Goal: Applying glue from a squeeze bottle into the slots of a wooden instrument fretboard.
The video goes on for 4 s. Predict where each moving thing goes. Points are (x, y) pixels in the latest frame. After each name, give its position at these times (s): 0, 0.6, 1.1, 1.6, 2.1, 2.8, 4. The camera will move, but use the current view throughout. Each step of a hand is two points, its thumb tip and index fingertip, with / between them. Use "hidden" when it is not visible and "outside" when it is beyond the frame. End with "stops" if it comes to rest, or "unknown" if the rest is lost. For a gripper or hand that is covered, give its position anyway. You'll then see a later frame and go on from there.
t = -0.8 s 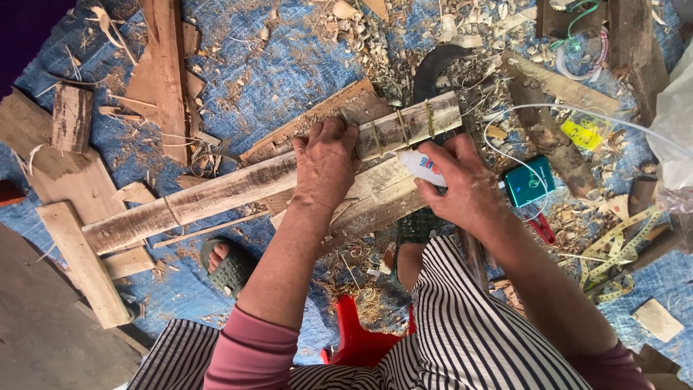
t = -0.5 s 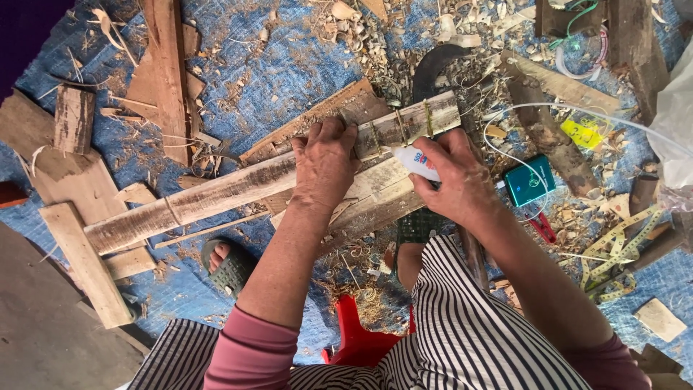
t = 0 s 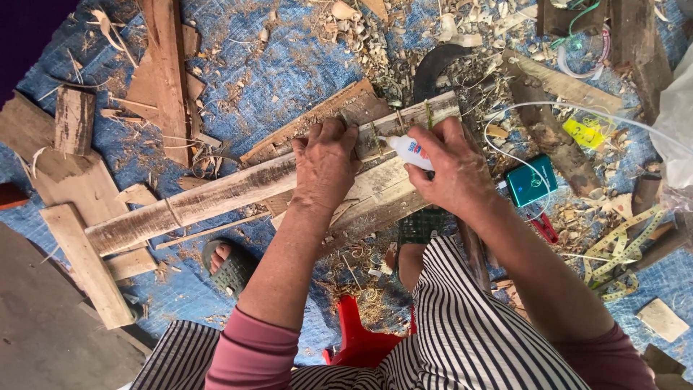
white squeeze glue bottle: (412, 152) (405, 141) (433, 148) (439, 177) (440, 192) (430, 204) (429, 203)
long slotted wooden fretboard: (273, 177) (271, 177) (272, 177) (286, 173) (291, 174) (295, 171) (295, 171)
thin wooden fret strip: hidden hidden hidden hidden hidden (330, 212) (367, 140)
left hand: (357, 168)/(356, 132) (357, 166)/(356, 132) (355, 164)/(354, 129) (370, 150)/(367, 123) (355, 168)/(347, 130) (329, 212)/(327, 211) (372, 151)/(371, 153)
right hand: (412, 165)/(410, 136) (406, 156)/(405, 126) (431, 163)/(440, 131) (435, 194)/(441, 157) (434, 207)/(446, 176) (426, 223)/(437, 188) (426, 223)/(437, 189)

